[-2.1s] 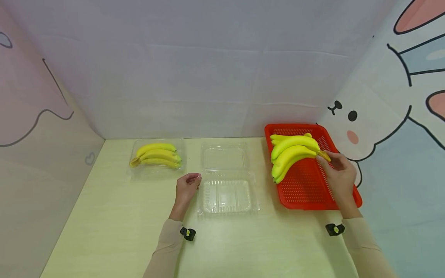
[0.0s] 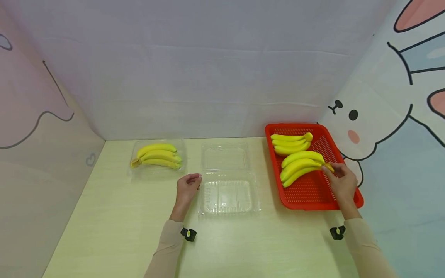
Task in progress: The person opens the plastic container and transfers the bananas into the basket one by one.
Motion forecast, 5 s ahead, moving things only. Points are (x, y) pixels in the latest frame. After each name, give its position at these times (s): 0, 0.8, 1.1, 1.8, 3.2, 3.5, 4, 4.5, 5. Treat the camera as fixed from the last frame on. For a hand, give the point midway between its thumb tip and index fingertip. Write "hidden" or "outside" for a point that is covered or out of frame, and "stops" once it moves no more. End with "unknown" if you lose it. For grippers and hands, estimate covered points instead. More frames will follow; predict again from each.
right hand: (325, 165) (323, 167) (319, 167) (322, 167) (312, 169) (308, 171) (300, 173) (291, 177) (284, 182)

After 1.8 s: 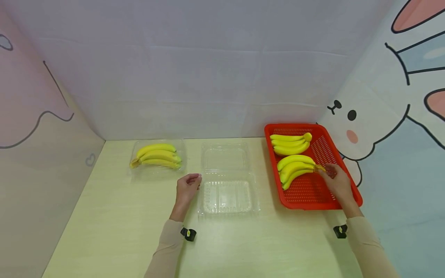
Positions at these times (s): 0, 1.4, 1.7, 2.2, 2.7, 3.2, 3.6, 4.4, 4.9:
right hand: (321, 167) (311, 169) (307, 170) (299, 173) (290, 177) (283, 182) (279, 186) stops

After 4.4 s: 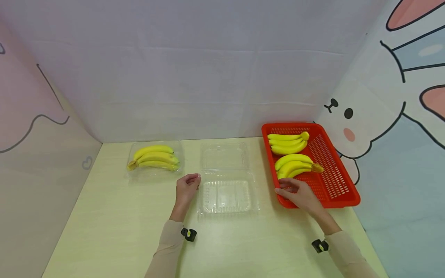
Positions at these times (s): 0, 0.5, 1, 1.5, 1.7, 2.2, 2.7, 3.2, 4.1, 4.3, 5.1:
empty clear plastic clamshell container: (226, 179) (229, 177) (232, 175) (234, 173) (236, 172) (239, 171) stops
left hand: (199, 177) (202, 174) (205, 172) (209, 170) (211, 169) (214, 168) (216, 167) (214, 167) (203, 167) (200, 167) (187, 167)

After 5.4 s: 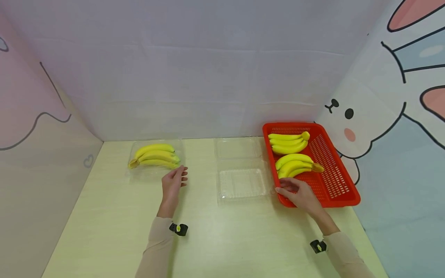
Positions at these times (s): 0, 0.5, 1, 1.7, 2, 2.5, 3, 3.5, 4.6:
clear plastic container with bananas: (156, 158) (156, 158) (156, 158) (156, 158) (156, 158) (156, 158) (157, 159) (158, 161) (161, 169)
left hand: (184, 167) (175, 169) (164, 172) (156, 174) (156, 174) (156, 174) (158, 175) (159, 178) (161, 188)

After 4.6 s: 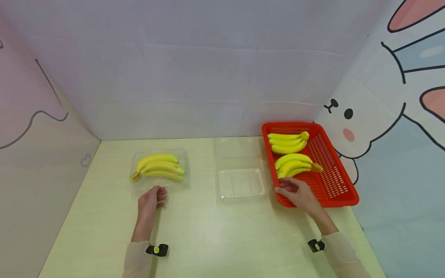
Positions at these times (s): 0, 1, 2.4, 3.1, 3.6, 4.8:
clear plastic container with bananas: (159, 168) (161, 176) (165, 188) (167, 194) (169, 198) (172, 200)
left hand: (159, 187) (160, 196) (167, 210) (168, 218) (170, 222) (173, 224)

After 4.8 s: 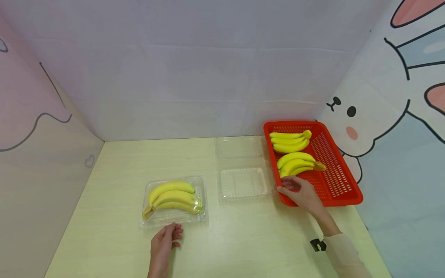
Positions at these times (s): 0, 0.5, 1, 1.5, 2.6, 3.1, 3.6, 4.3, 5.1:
left hand: (176, 224) (175, 225) (173, 225) (168, 224) (156, 224) (152, 225) (147, 225) (138, 226) (138, 223)
right hand: (279, 184) (278, 184) (275, 186) (268, 189) (246, 195) (236, 197) (226, 202) (215, 207) (206, 213)

